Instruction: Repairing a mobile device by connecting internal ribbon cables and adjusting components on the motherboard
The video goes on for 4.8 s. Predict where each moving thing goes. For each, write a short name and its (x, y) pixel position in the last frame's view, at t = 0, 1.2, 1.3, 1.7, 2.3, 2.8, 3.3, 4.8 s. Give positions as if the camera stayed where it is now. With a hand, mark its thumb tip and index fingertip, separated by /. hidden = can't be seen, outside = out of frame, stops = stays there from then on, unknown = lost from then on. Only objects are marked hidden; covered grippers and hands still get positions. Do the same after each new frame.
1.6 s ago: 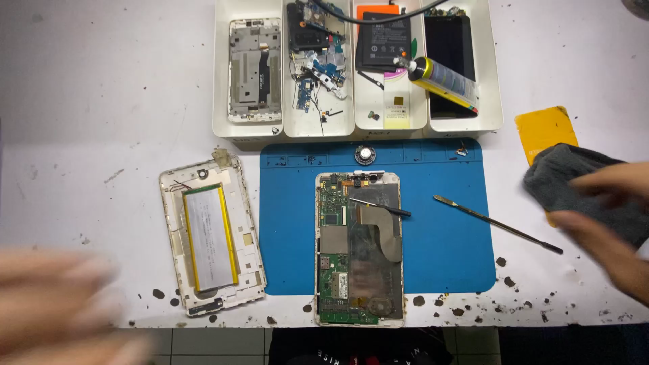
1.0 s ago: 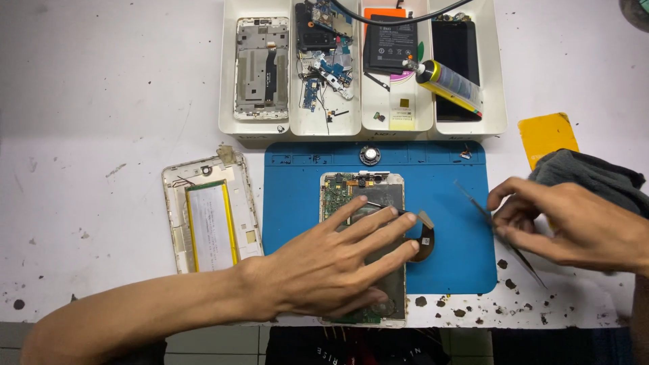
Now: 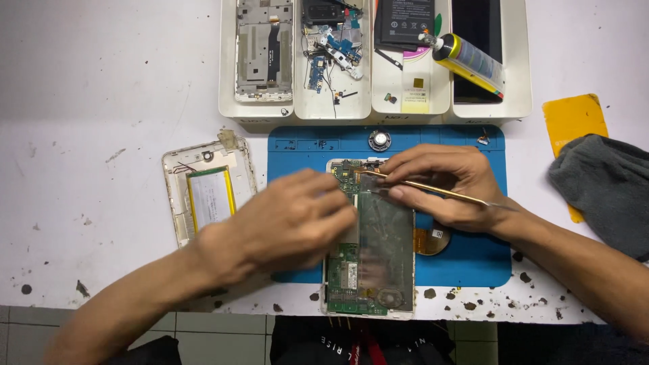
metal spudger pry tool: (438, 191) (442, 206) (442, 206) (442, 207) (446, 203) (439, 206) (438, 208) (477, 216)
wide curved ribbon cable: (434, 241) (435, 242) (435, 241) (435, 241) (435, 239) (432, 238) (432, 237) (396, 215)
left hand: (349, 228)/(344, 223) (345, 204)/(344, 164) (345, 205)/(344, 164) (344, 207)/(344, 164) (343, 207)/(343, 165) (343, 206)/(343, 164) (343, 206)/(344, 164) (344, 180)/(346, 155)
right hand: (391, 192)/(388, 180) (392, 202)/(384, 193) (397, 202)/(383, 193) (402, 202)/(383, 193) (403, 204)/(383, 193) (400, 205)/(383, 191) (407, 205)/(382, 193) (488, 225)/(509, 213)

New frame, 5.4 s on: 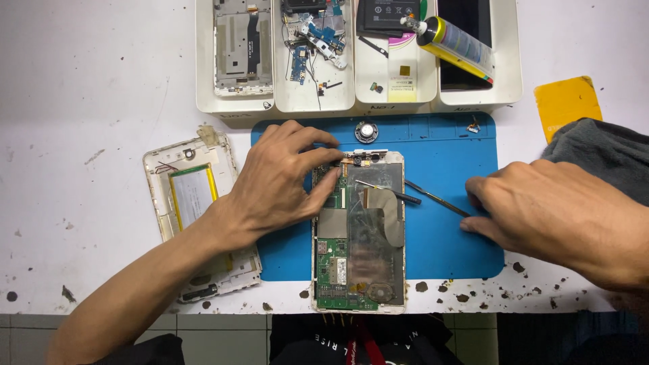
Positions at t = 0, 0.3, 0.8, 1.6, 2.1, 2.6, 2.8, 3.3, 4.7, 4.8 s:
metal spudger pry tool: (464, 213) (471, 210) (514, 204) (509, 198) stops
small black-handled screwdriver: (390, 192) (390, 192) (390, 192) (390, 192) (390, 192) (390, 192) (390, 192) (390, 190) (393, 207) (393, 207)
wide curved ribbon cable: (386, 208) (386, 208) (386, 208) (386, 208) (420, 232) (424, 231) (416, 235) stops
left hand: (341, 170)/(340, 156) (341, 169)/(340, 161) (338, 170)/(338, 160) (310, 146)/(302, 140) (311, 144)/(295, 134) (307, 141)/(303, 137) (308, 143)/(304, 137) (331, 172)/(331, 150) (339, 168)/(339, 159) (338, 166)/(337, 159)
right hand: (469, 226)/(504, 213) (473, 210)/(513, 214) (516, 207)/(534, 220) (443, 189)/(428, 158) (424, 214)/(421, 211) (426, 220)/(421, 202) (437, 216)/(404, 218) (413, 231)/(433, 223) (403, 222)/(399, 196) (402, 221)/(400, 194)

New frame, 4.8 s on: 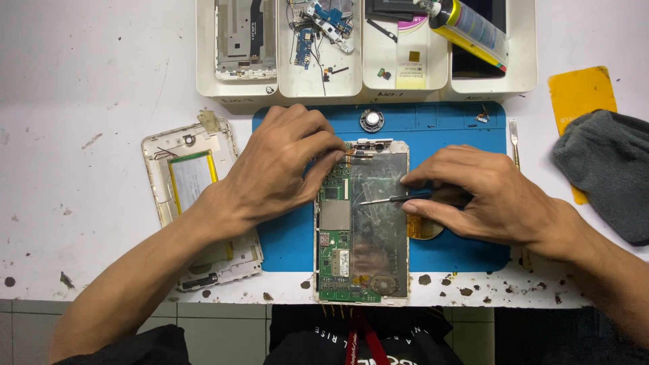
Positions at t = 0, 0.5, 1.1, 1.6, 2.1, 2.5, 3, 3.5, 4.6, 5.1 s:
small camera module with orange flex cable: (357, 156) (378, 171) (390, 173) (384, 188) (386, 182) (396, 159) (380, 177) (377, 185) (404, 154) (387, 176)
white back cover with battery: (201, 206) (201, 206) (201, 206) (201, 206) (201, 206) (201, 206) (201, 206) (201, 206) (193, 194) (184, 197)
wide curved ribbon cable: (426, 228) (394, 213) stops
left hand: (341, 156)/(340, 149) (354, 161)/(352, 163) (357, 166)/(376, 165) (375, 197)/(373, 189) (377, 192)/(372, 190) (347, 149)/(308, 179) (358, 186)/(367, 173) (359, 192)/(358, 190) (210, 275)/(210, 231) (299, 252)/(296, 204)
right hand: (406, 213)/(405, 186) (427, 163)/(413, 141) (411, 182)/(407, 168) (396, 195)/(396, 179) (395, 189)/(398, 178) (416, 167)/(420, 159) (393, 185)/(400, 177) (390, 193)/(395, 175) (417, 162)/(418, 150) (401, 183)/(401, 170)

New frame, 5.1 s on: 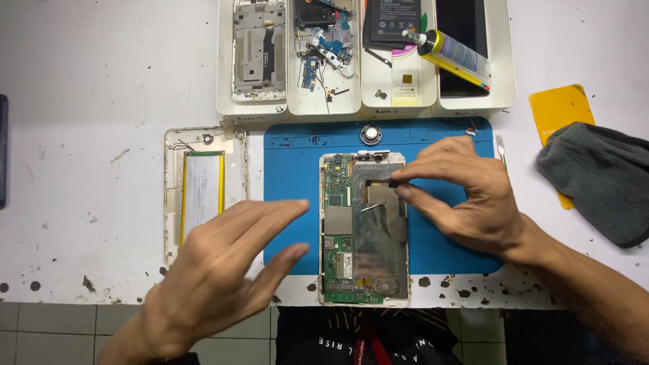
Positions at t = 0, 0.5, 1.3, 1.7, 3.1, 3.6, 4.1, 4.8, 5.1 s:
small camera module with orange flex cable: (383, 182) (372, 201) (370, 201) (375, 197) (371, 196) (374, 194) (371, 202) (373, 195) (372, 202)
left hand: (305, 249)/(302, 205) (358, 209)/(363, 203) (350, 202)/(358, 201) (346, 194)/(340, 202) (348, 194)/(338, 204) (345, 189)/(336, 201) (348, 205)/(358, 187) (331, 179)/(333, 190) (354, 204)/(362, 189)
right hand: (396, 188)/(396, 176) (383, 211)/(383, 193) (385, 207)/(381, 198) (391, 198)/(387, 191) (393, 198)/(396, 200) (395, 196)/(397, 197) (388, 204)/(391, 204) (393, 197)/(397, 200) (385, 207)/(391, 207)

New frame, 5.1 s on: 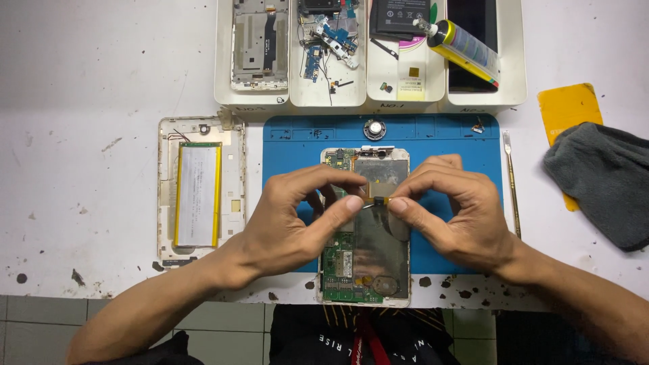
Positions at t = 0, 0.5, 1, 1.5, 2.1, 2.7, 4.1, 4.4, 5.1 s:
left hand: (358, 203)/(366, 187) (362, 206)/(359, 210) (350, 195)/(356, 200) (367, 218)/(367, 203) (364, 209)/(361, 193) (364, 213)/(361, 199) (356, 195)/(361, 194) (337, 174)/(322, 209) (360, 205)/(361, 213)
right hand: (389, 206)/(395, 206) (388, 209)/(394, 209) (388, 206)/(395, 199) (373, 227)/(381, 210) (402, 204)/(381, 204) (379, 220)/(382, 217) (397, 199)/(396, 203) (400, 195)/(400, 199) (391, 209)/(387, 198)

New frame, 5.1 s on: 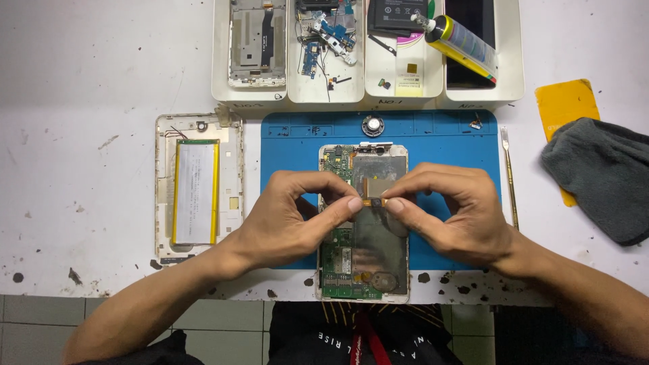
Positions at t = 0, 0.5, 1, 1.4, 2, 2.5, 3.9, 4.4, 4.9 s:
left hand: (358, 201)/(360, 209) (348, 183)/(355, 189) (357, 199)/(360, 207) (363, 206)/(368, 217) (360, 204)/(369, 197) (356, 197)/(363, 190) (355, 191)/(352, 202) (358, 201)/(365, 204) (349, 187)/(351, 195)
right hand: (389, 205)/(386, 194) (395, 195)/(396, 199) (420, 177)/(424, 209) (388, 204)/(391, 214) (383, 209)/(387, 213) (389, 199)/(390, 206) (394, 195)/(395, 202) stops

